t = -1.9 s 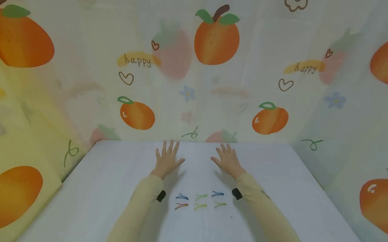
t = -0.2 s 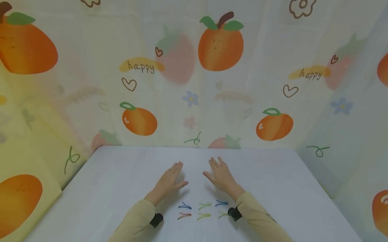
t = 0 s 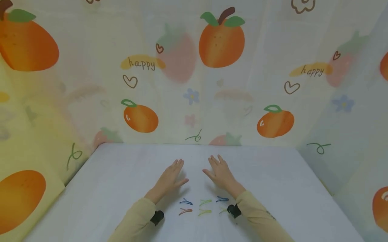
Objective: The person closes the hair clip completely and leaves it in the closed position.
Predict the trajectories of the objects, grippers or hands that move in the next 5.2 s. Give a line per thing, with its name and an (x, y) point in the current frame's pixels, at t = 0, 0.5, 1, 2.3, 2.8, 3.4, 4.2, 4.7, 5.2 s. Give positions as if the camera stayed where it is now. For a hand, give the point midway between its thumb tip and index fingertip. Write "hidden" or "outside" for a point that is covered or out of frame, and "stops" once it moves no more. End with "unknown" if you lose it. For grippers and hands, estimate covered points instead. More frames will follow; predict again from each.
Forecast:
left hand: (182, 170) (182, 178) (175, 179) (175, 190) (176, 191) (175, 192) (175, 194) stops
right hand: (203, 164) (203, 166) (200, 168) (194, 183) (192, 188) (188, 196) (187, 200) (186, 202) (186, 203)

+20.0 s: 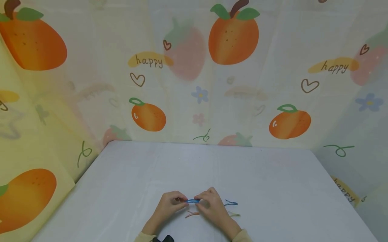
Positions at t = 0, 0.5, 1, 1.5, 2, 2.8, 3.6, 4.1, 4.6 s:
right hand: (191, 200) (192, 202) (192, 203) (192, 203) (192, 204) (193, 203) (190, 204) (190, 207) (190, 211)

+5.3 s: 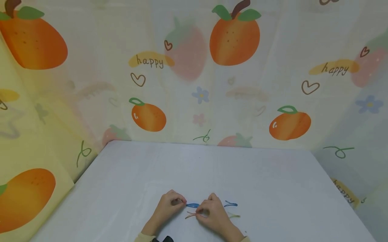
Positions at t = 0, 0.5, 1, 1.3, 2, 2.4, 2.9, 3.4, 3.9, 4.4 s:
left hand: (182, 202) (184, 201) (184, 202) (185, 203) (186, 206) stops

